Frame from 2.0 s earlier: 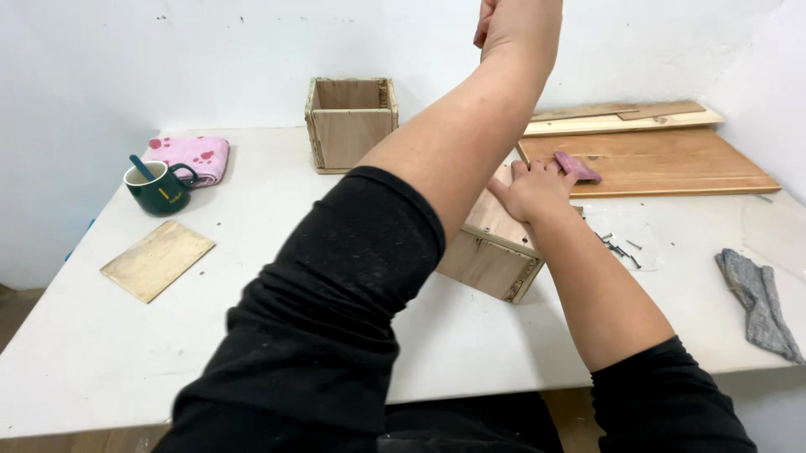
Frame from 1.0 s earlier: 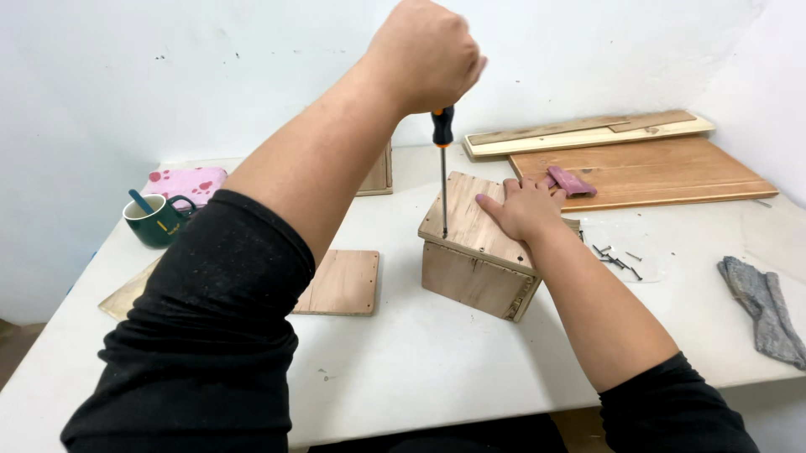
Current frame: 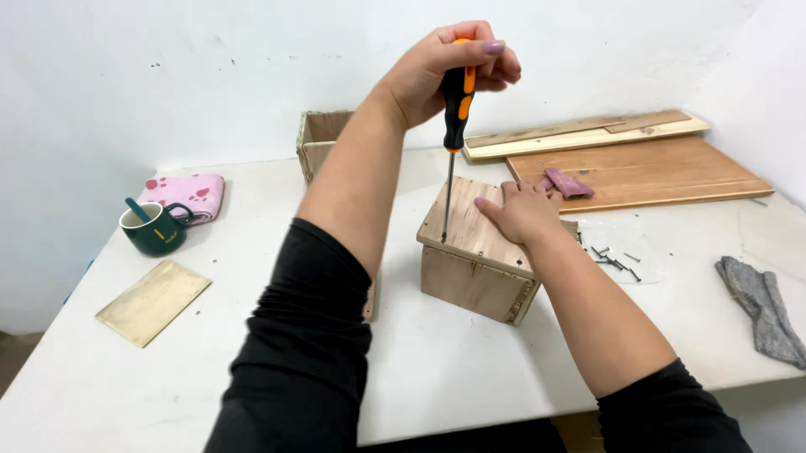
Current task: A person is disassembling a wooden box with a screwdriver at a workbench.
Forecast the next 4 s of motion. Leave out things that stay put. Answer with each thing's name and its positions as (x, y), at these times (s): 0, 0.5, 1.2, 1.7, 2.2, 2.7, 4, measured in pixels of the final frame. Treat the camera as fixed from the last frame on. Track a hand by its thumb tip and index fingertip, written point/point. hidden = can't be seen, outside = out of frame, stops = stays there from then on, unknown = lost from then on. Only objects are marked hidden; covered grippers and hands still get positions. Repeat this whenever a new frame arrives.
black and orange screwdriver: (455, 128) (450, 45) (474, 76) (461, 111) (456, 163) (479, 107) (450, 116)
left hand: (507, 59)/(482, 70) (488, 25)/(484, 59) (489, 75)/(482, 51) (482, 85)/(478, 65) (477, 48)/(457, 49) (506, 81)/(479, 69) (486, 77)/(457, 53)
right hand: (476, 196)/(507, 192) (474, 198)/(503, 196) (473, 100)/(454, 87) (432, 141)/(461, 140) (477, 67)/(462, 89) (453, 106)/(483, 86) (425, 122)/(431, 98)

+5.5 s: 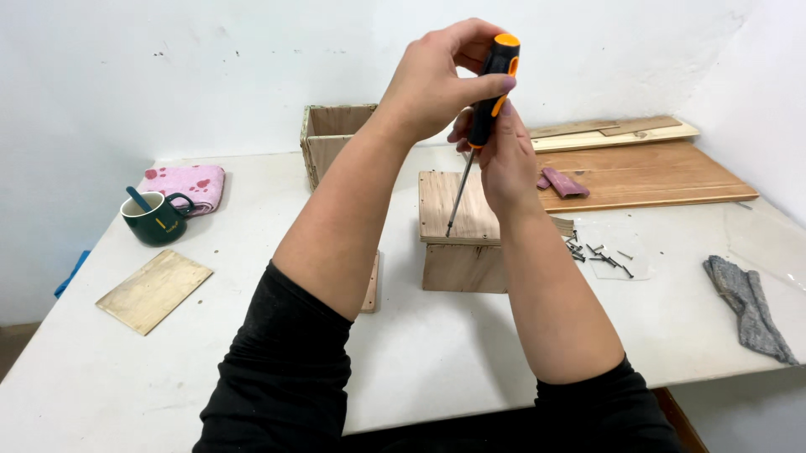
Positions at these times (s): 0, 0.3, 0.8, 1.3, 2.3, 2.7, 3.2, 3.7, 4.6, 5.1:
black and orange screwdriver: (481, 126) (480, 123) (476, 123) (459, 96) (509, 141) (525, 138) (537, 144) (534, 141) (539, 140) (548, 147)
small black screw: (448, 232) (448, 232) (448, 232) (453, 231) (554, 244) (547, 263) hidden hidden hidden hidden
left hand: (511, 82)/(522, 35) (508, 64)/(516, 31) (500, 97)/(494, 66) (482, 60)/(465, 28) (535, 122)/(520, 86) (555, 142)/(527, 114) (525, 167)/(524, 136) (489, 259)/(477, 211) stops
right hand: (507, 102)/(474, 97) (501, 104)/(481, 102) (516, 130)/(477, 115) (457, 228)/(454, 229) (552, 243)/(555, 238) (552, 207)/(552, 204) (545, 90)/(563, 65) (549, 60)/(544, 75) (563, 51)/(566, 41) (617, 49)/(573, 66)

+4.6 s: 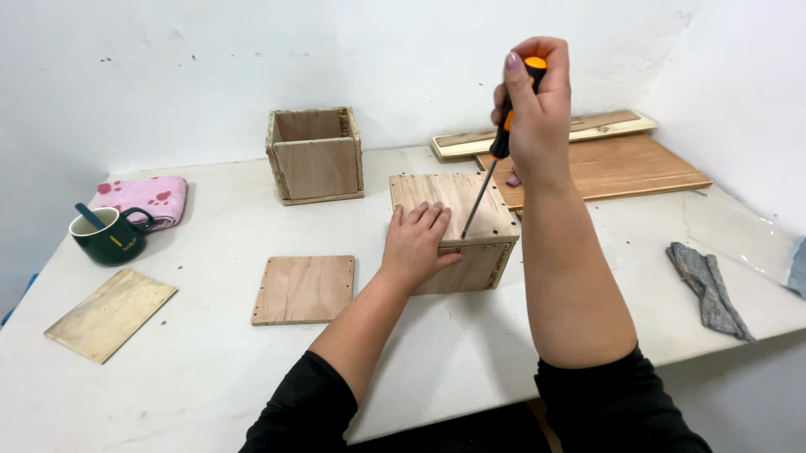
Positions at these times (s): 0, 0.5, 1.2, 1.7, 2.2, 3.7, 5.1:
black and orange screwdriver: (501, 141) (509, 147) (503, 139) (490, 139) (497, 139) (497, 137) (454, 129)
left hand: (463, 259)/(448, 210) (464, 259)/(448, 213) (474, 236)/(453, 204) (530, 89)/(521, 63) (506, 91)/(513, 66) (489, 57)/(454, 46) (478, 83)/(456, 73)
right hand: (518, 55)/(521, 45) (566, 52)/(528, 68) (553, 73)/(494, 111) (545, 87)/(510, 82) (577, 55)/(548, 30) (561, 60)/(548, 30) (459, 233)/(471, 237)

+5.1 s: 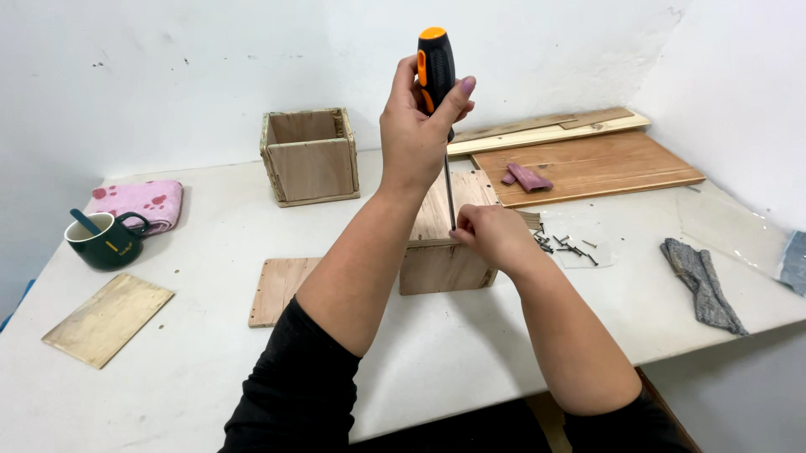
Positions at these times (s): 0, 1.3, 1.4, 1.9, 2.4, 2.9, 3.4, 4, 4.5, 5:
black and orange screwdriver: (445, 126) (488, 124) (490, 122) (510, 138) (513, 153) (530, 149) (536, 130) (545, 129) (534, 129) (515, 137)
partly dismantled plywood box: (447, 266) (447, 266) (447, 266) (447, 266) (447, 266) (447, 266) (447, 266) (469, 229) (444, 230) (426, 226)
plywood box lid panel with screw holes: (443, 205) (443, 205) (443, 205) (443, 205) (443, 205) (432, 226) (432, 214) (437, 209) (438, 200) (439, 195)
small black screw: (453, 233) (526, 227) hidden hidden hidden hidden hidden hidden hidden hidden
left hand: (468, 79)/(446, 69) (517, 99)/(497, 92) (520, 100)/(501, 91) (553, 122)/(514, 121) (520, 166)/(509, 152) (468, 266)/(476, 222) (466, 256)/(476, 221) (413, 233)/(404, 221) (408, 217)/(406, 211) (414, 214)/(415, 207)
right hand: (454, 230)/(465, 234) (527, 225)/(523, 222) (529, 222)/(523, 219) (548, 176)/(541, 167) (517, 50)/(534, 70) (537, 46)/(538, 82) (557, 40)/(568, 62) (560, 39)/(561, 61) (567, 40)/(567, 46) (524, 73)/(543, 34)

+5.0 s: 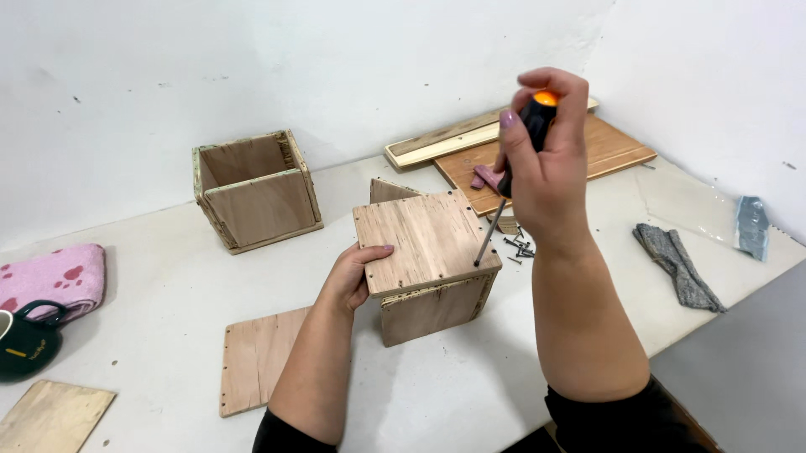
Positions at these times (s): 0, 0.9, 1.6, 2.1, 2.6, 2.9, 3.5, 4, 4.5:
black and orange screwdriver: (509, 179) (525, 183) (510, 172) (525, 212) (520, 156) (505, 167) (528, 185) (511, 153) (511, 150)
right hand: (511, 107)/(529, 62) (570, 64)/(573, 80) (521, 88)/(527, 68) (609, 122)/(582, 153) (523, 71)/(526, 80) (539, 91)/(531, 125) (608, 49)/(589, 119) (544, 66)/(534, 106) (524, 66)/(505, 57)

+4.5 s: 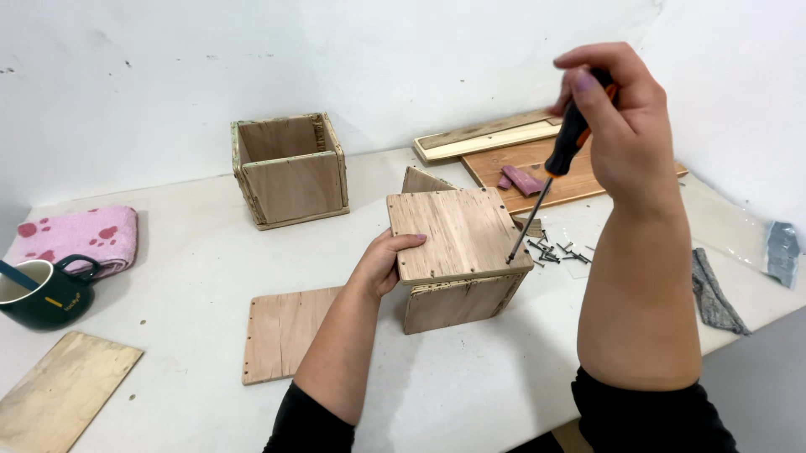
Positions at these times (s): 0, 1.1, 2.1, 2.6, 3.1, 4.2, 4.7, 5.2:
black and orange screwdriver: (562, 156) (589, 162) (574, 175) (588, 161) (587, 174) (701, 196) (556, 261) (553, 255)
right hand: (587, 73)/(567, 62) (642, 49)/(613, 73) (689, 108)/(612, 146) (661, 68)/(627, 107) (614, 94)/(615, 90) (669, 173)/(684, 180) (514, 268)/(531, 265) (521, 275)/(522, 264)

